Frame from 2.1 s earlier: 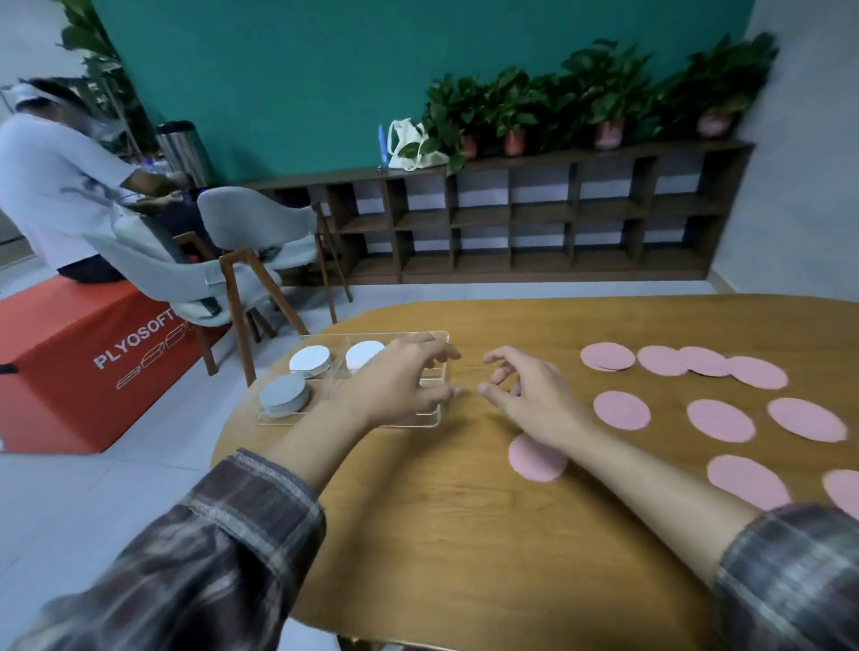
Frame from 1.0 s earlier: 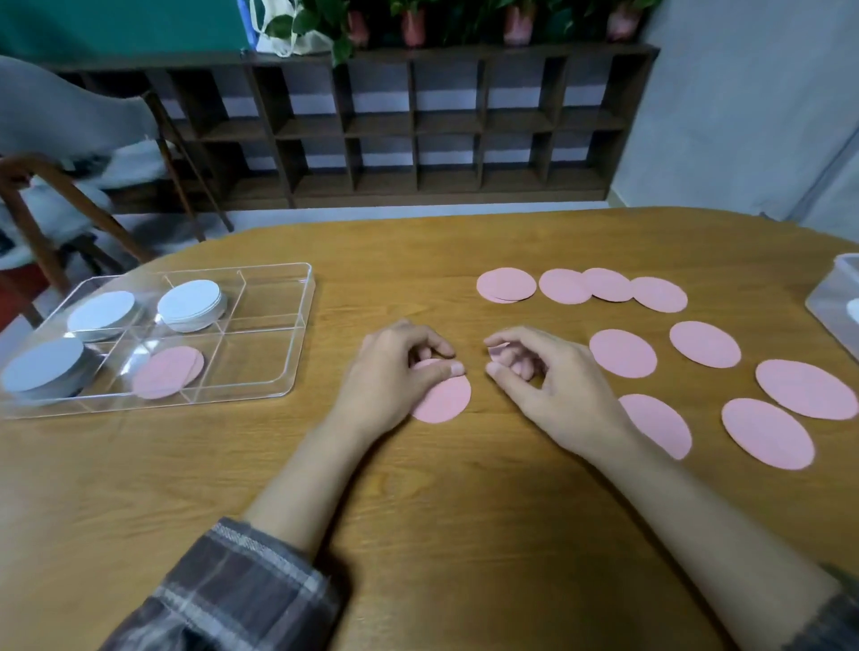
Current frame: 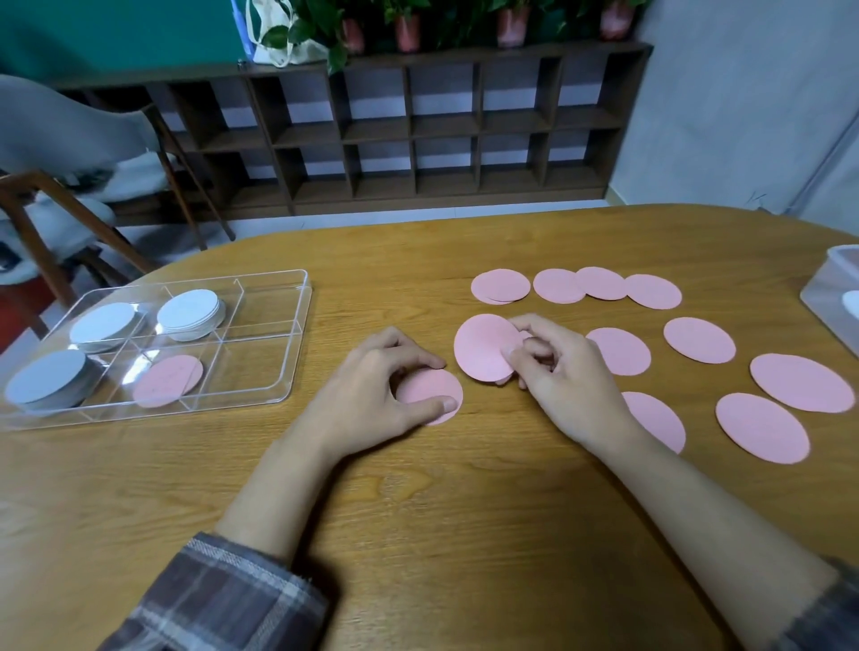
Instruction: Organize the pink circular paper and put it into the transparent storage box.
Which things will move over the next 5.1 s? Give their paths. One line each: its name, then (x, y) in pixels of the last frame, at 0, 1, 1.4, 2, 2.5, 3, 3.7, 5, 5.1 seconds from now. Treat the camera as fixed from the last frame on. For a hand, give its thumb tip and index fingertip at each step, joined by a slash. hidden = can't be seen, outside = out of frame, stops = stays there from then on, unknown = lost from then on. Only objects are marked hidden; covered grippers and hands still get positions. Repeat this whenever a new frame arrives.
pink paper circle stack: (489, 348) (467, 369) (488, 360) (621, 330) (629, 322) (617, 327) (622, 324) (632, 342) (656, 336)
pink paper circle: (429, 396) (465, 368) hidden hidden hidden hidden hidden hidden hidden
pink paper circle: hidden hidden hidden (513, 352) (576, 333) (584, 338) hidden hidden hidden
pink paper circle: (650, 424) (650, 424) (650, 424) (650, 424) (650, 424) (650, 424) (647, 425) (631, 344) hidden
left hand: (452, 404)/(444, 370) (446, 355)/(433, 365) (462, 345)/(457, 344) (539, 368)/(521, 338) (574, 321)/(571, 329) (566, 322)/(574, 321) (648, 425)/(616, 386) (610, 357)/(584, 337) (624, 370)/(601, 343)
right hand: (511, 348)/(496, 341) (497, 349)/(463, 351) (498, 351)/(488, 347) (637, 321)/(626, 317) (644, 312)/(632, 307) (642, 314)/(613, 305) (644, 319)/(625, 310) (647, 335)/(627, 319) (671, 330)/(650, 316)

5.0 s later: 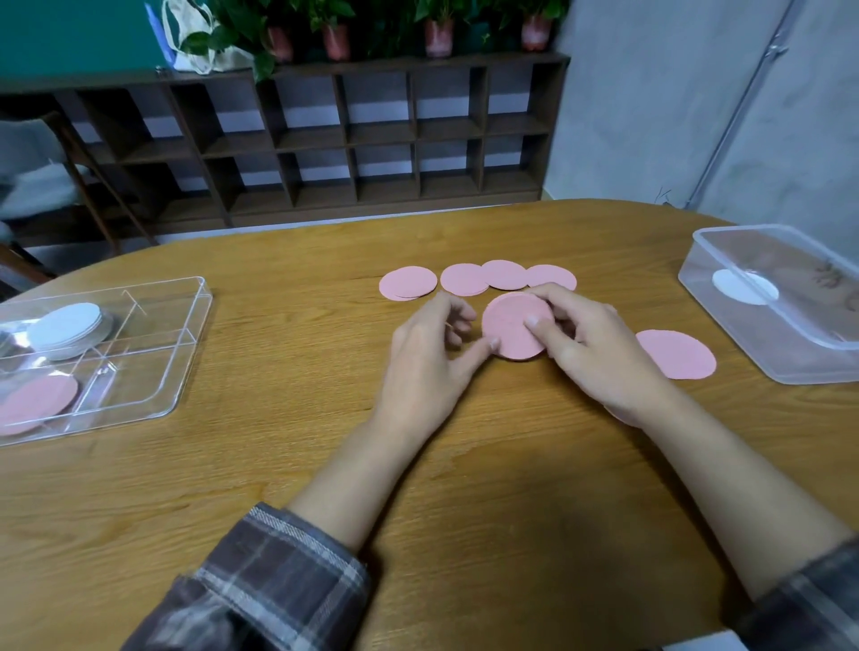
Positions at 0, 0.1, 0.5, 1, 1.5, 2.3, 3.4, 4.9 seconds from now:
pink paper circle stack: (517, 326) (539, 319) (609, 313) (585, 315) (564, 331) (593, 307) (566, 338) (756, 364)
pink paper circle: (512, 340) (512, 340) (520, 339) (535, 324) (543, 336) hidden hidden hidden
pink paper circle: (623, 413) (623, 413) (623, 413) (623, 413) (623, 413) (637, 395) (571, 342) hidden
left hand: (497, 342)/(472, 325) (511, 353)/(490, 330) (537, 348)/(516, 339) (528, 320)/(524, 314) (532, 333)/(520, 317) (616, 426)/(611, 379) (546, 334)/(534, 328) (679, 374)/(656, 358)
right hand: (530, 318)/(511, 304) (552, 312)/(533, 300) (626, 306)/(609, 291) (609, 308)/(586, 279) (591, 319)/(555, 298) (613, 307)/(594, 290) (579, 333)/(560, 303) (779, 359)/(759, 340)

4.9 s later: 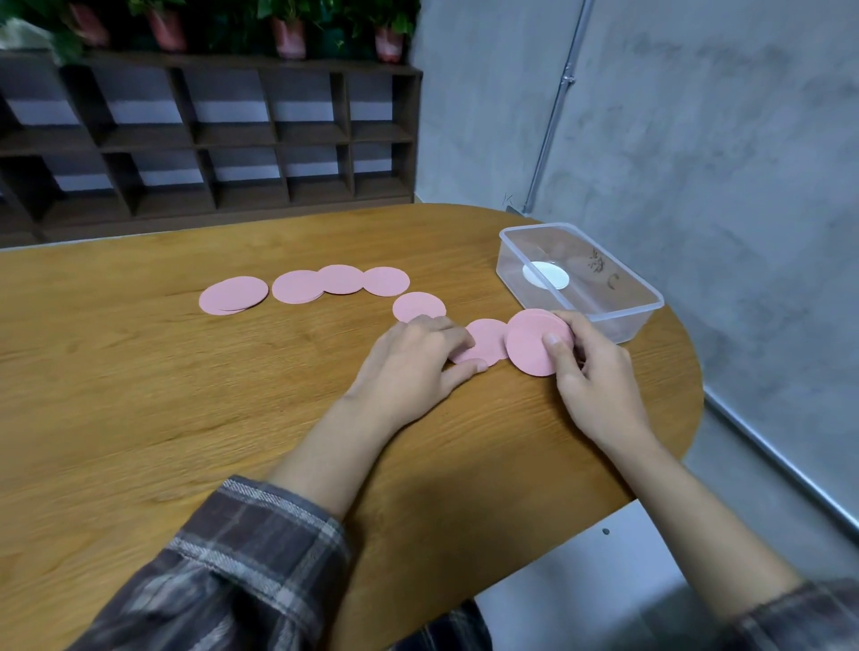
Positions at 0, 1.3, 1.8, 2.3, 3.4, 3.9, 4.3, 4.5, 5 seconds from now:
pink paper circle stack: (538, 342) (535, 339) (531, 341) (498, 335) (468, 307) (436, 302) (414, 285) (408, 292) (422, 285)
pink paper circle: (482, 342) (482, 344) (459, 335) (450, 349) hidden hidden hidden hidden hidden
pink paper circle: (419, 307) (419, 307) (419, 307) (419, 307) (408, 335) (387, 318) (375, 306) (389, 302) hidden
left hand: (482, 358)/(468, 346) (493, 367)/(476, 340) (442, 326)/(439, 336) (435, 353)/(434, 353) (426, 347)/(409, 320) (370, 304)/(369, 319) (359, 311)/(362, 305) (371, 302)/(367, 293) (394, 287)/(386, 274)
right hand: (552, 336)/(539, 321) (551, 336)/(537, 320) (546, 337)/(529, 314) (514, 332)/(490, 305) (479, 304)/(470, 287) (449, 300)/(431, 284) (427, 286)/(405, 267) (423, 285)/(395, 273) (429, 282)/(423, 260)

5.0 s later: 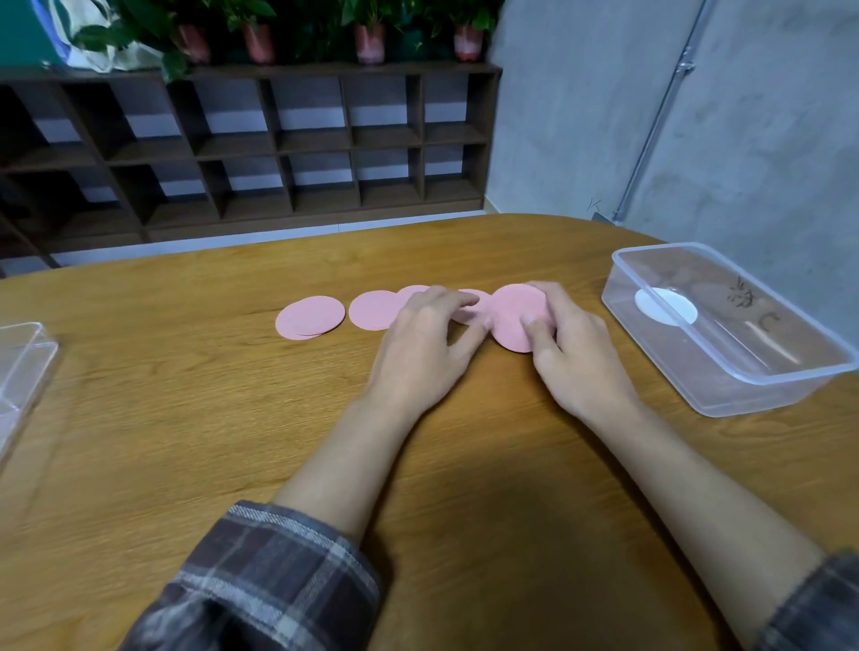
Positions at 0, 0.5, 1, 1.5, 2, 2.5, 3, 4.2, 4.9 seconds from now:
pink paper circle stack: (519, 317) (527, 312) (500, 322) (482, 335) (506, 324) (507, 324) (500, 321) (466, 345) (483, 336)
pink paper circle: (471, 305) (468, 343) (464, 339) (478, 338) hidden hidden hidden hidden hidden
pink paper circle: (415, 293) (415, 293) (415, 293) (415, 293) (423, 302) (433, 336) (440, 345) (468, 350) hidden
pink paper circle: (374, 310) (374, 310) (374, 310) (374, 310) (374, 310) (374, 310) (374, 310) (374, 310) (395, 342)
left hand: (487, 319)/(476, 301) (487, 350)/(478, 328) (439, 322)/(448, 323) (454, 331)/(447, 330) (455, 339)/(429, 294) (450, 353)/(433, 332) (420, 338)/(422, 347) (449, 347)/(440, 339) (412, 349)/(388, 325)
right hand: (529, 315)/(521, 287) (542, 313)/(529, 274) (520, 314)/(489, 290) (486, 333)/(471, 295) (514, 325)/(503, 288) (514, 323)/(504, 286) (510, 323)/(494, 288) (474, 350)/(464, 290) (489, 341)/(479, 309)

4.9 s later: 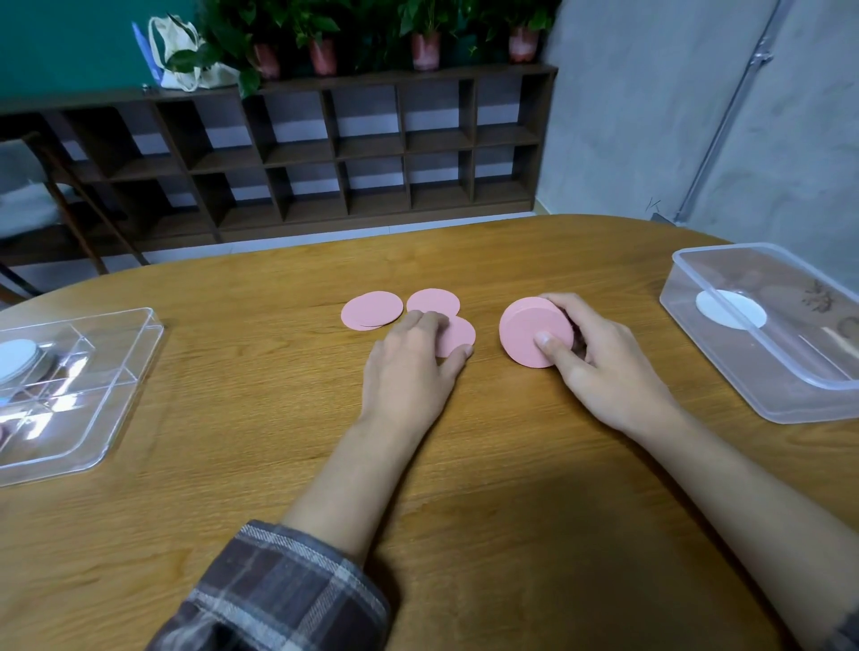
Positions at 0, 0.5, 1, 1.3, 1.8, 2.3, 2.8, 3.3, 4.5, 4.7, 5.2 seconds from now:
pink paper circle stack: (536, 332) (541, 324) (531, 326) (513, 336) (529, 334) (536, 330) (539, 327) (537, 325) (517, 340) (516, 340) (527, 328)
pink paper circle: (450, 336) (475, 335) (506, 342) (511, 340) hidden hidden hidden hidden hidden hidden hidden
pink paper circle: (432, 305) (432, 305) (432, 305) (432, 305) (434, 305) (451, 331) (478, 342) (492, 353) hidden hidden hidden
pink paper circle: (374, 309) (374, 309) (374, 309) (374, 309) (374, 309) (374, 309) (374, 309) (374, 309) (380, 308) (394, 318) (457, 355)
left hand: (466, 342)/(444, 319) (457, 315)/(462, 331) (483, 337)/(483, 320) (487, 336)/(487, 317) (474, 320)/(457, 306) (463, 341)/(453, 315) (456, 326)/(465, 337) (463, 330)/(470, 333) (407, 328)/(381, 291) (408, 336)/(391, 314) (458, 357)/(454, 363)
right hand: (542, 337)/(532, 306) (548, 330)/(538, 294) (547, 326)/(529, 277) (535, 324)/(519, 282) (533, 343)/(526, 303) (541, 340)/(533, 301) (544, 336)/(537, 303) (545, 331)/(528, 299) (525, 353)/(515, 317) (525, 352)/(515, 317) (535, 339)/(525, 305)

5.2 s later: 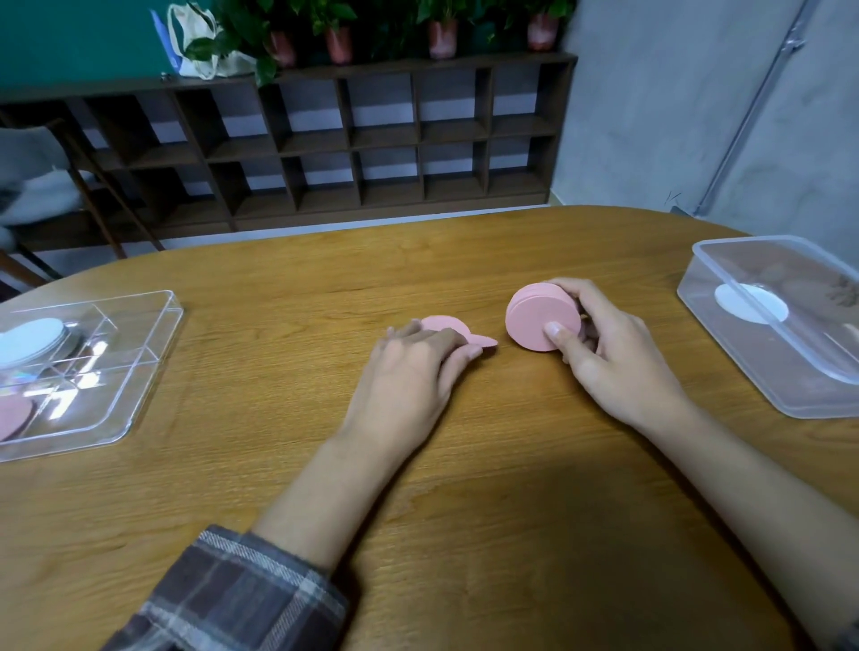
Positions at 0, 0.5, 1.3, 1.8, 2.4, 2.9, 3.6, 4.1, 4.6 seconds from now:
pink paper circle stack: (542, 317) (537, 319) (511, 337) (532, 326) (538, 319) (516, 327) (508, 330) (494, 345) (184, 392)
pink paper circle: (471, 342) (493, 344) (510, 346) hidden hidden hidden hidden hidden hidden
pink paper circle: (443, 329) (443, 329) (443, 329) (448, 342) (477, 346) (504, 342) hidden hidden hidden
left hand: (473, 344)/(468, 351) (476, 330)/(478, 331) (490, 337)/(477, 323) (471, 353)/(449, 325) (461, 319)/(463, 330) (492, 343)/(482, 303) (488, 334)/(469, 289) (475, 357)/(474, 336) (155, 409)/(149, 384)
right hand: (550, 328)/(541, 294) (545, 330)/(526, 294) (517, 345)/(508, 296) (537, 332)/(533, 308) (543, 324)/(535, 299) (544, 323)/(511, 314) (522, 348)/(530, 279) (518, 347)/(504, 321) (216, 389)/(203, 357)

